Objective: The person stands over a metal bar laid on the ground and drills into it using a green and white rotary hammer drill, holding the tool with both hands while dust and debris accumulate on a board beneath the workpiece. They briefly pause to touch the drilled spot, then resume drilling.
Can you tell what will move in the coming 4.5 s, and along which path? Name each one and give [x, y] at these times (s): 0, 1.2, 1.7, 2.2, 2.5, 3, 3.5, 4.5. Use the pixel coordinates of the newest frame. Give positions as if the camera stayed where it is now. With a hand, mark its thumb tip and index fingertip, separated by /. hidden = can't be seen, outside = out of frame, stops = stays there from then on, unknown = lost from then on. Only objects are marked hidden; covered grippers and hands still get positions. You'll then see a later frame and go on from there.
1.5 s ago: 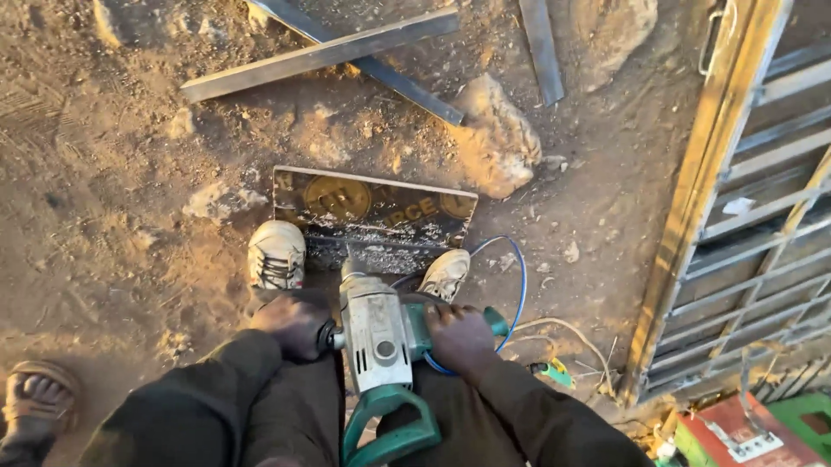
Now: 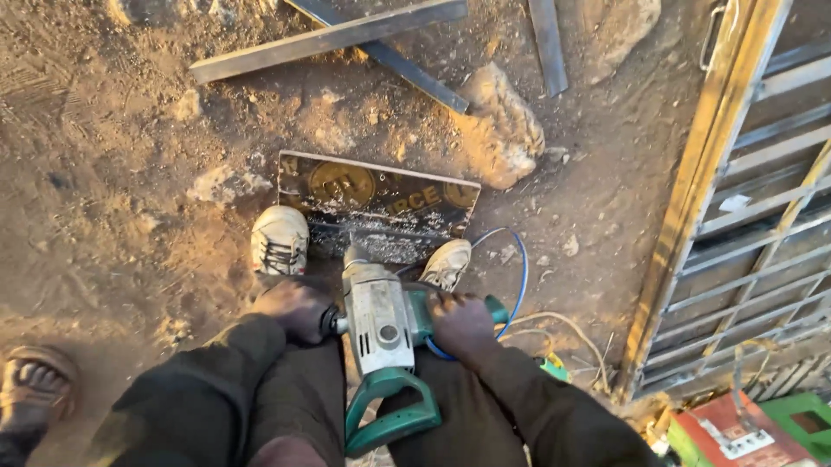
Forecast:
right hand: [431, 308]/[430, 298] [438, 313]/[433, 301] [427, 318]/[424, 297] [433, 326]/[429, 302] [429, 324]/[425, 303] [422, 327]/[427, 298] [421, 309]/[420, 298] [423, 311]/[420, 298]

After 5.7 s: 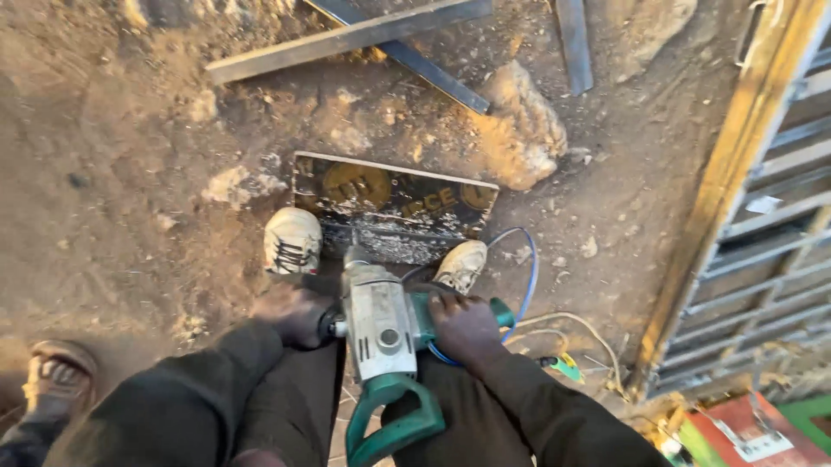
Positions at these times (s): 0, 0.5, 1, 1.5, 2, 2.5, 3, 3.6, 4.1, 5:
left hand: [317, 350]/[323, 322] [313, 340]/[325, 317] [312, 326]/[327, 309] [313, 341]/[325, 307] [312, 343]/[324, 307] [314, 331]/[323, 308] [305, 343]/[319, 307] [288, 285]/[311, 290] [313, 343]/[323, 307] [313, 328]/[323, 303]

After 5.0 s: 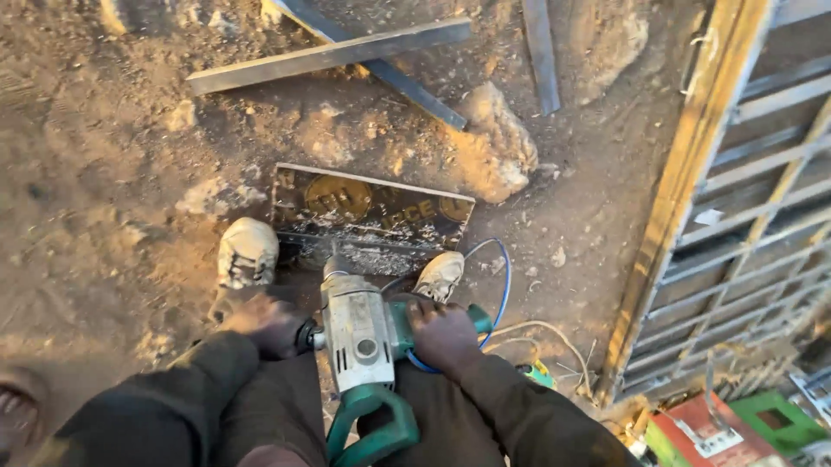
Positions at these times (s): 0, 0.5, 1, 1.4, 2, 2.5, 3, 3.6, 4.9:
green and white power drill: [364, 342] [368, 342] [366, 324] [362, 351] [342, 338] [342, 333] [335, 336] stops
left hand: [294, 344]/[305, 318] [292, 316]/[287, 291] [310, 343]/[299, 311] [303, 356]/[289, 334] [273, 317]/[262, 333] [265, 320]/[263, 314] [278, 343]/[282, 304] [271, 360]/[263, 325] [281, 344]/[284, 330]
right hand: [417, 323]/[413, 308] [414, 315]/[412, 302] [419, 314]/[412, 297] [416, 337]/[411, 312] [387, 330]/[392, 305] [380, 330]/[384, 306] [381, 317]/[379, 300] [384, 320]/[381, 301] [387, 325]/[384, 298]

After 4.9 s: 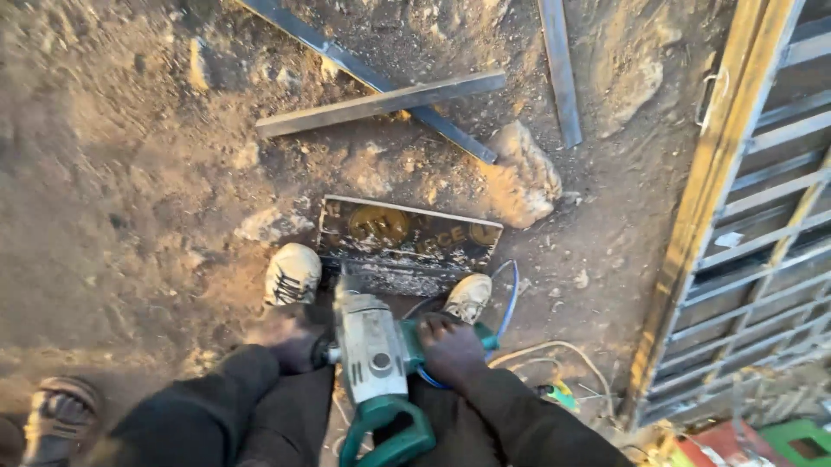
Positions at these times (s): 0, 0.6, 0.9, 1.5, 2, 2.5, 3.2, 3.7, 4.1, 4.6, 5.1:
left hand: [325, 360]/[328, 347] [316, 368]/[321, 337] [321, 365]/[319, 335] [313, 375]/[325, 332] [321, 368]/[331, 330] [305, 315]/[337, 323] [321, 368]/[331, 328] [324, 373]/[337, 326] [321, 365]/[332, 327] [325, 369]/[323, 331] [323, 372]/[329, 332]

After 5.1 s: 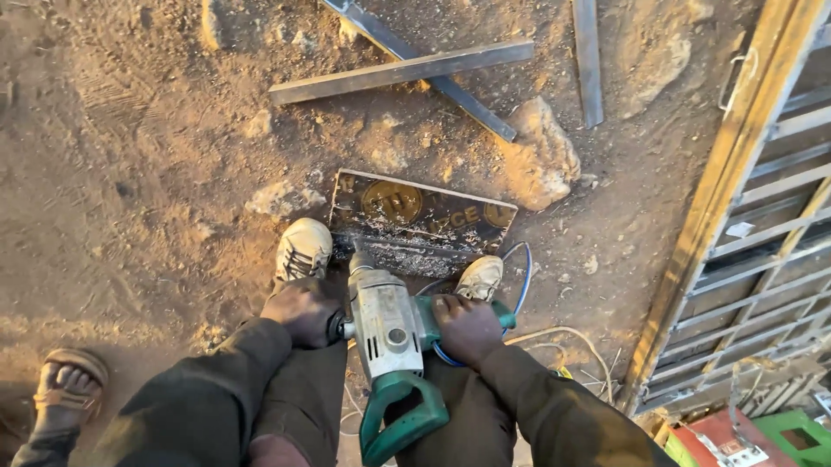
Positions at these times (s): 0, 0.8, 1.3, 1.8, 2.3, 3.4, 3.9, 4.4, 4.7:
left hand: [333, 351]/[339, 311] [332, 317]/[328, 302] [345, 317]/[332, 301] [338, 318]/[323, 323] [334, 355]/[327, 323] [316, 340]/[321, 312] [324, 349]/[333, 310] [318, 345]/[322, 316] [318, 343]/[318, 314]
right hand: [442, 317]/[437, 304] [439, 315]/[434, 301] [438, 319]/[433, 301] [438, 333]/[433, 310] [433, 334]/[428, 312] [431, 319]/[426, 303] stops

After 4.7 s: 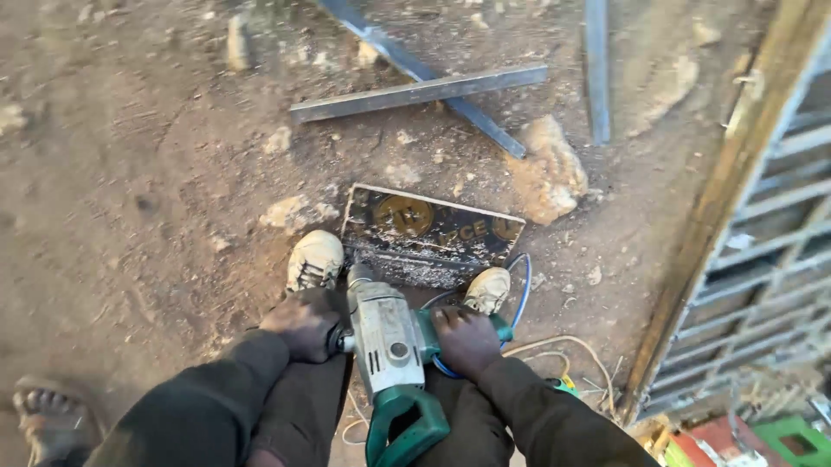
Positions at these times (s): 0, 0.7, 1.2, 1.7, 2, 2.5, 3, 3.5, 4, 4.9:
left hand: [329, 356]/[328, 327] [339, 365]/[335, 332] [361, 338]/[329, 317] [345, 361]/[341, 319] [336, 358]/[337, 328] [346, 356]/[336, 317] [334, 341]/[340, 313] [342, 353]/[340, 325] [335, 355]/[339, 326] [332, 353]/[339, 317]

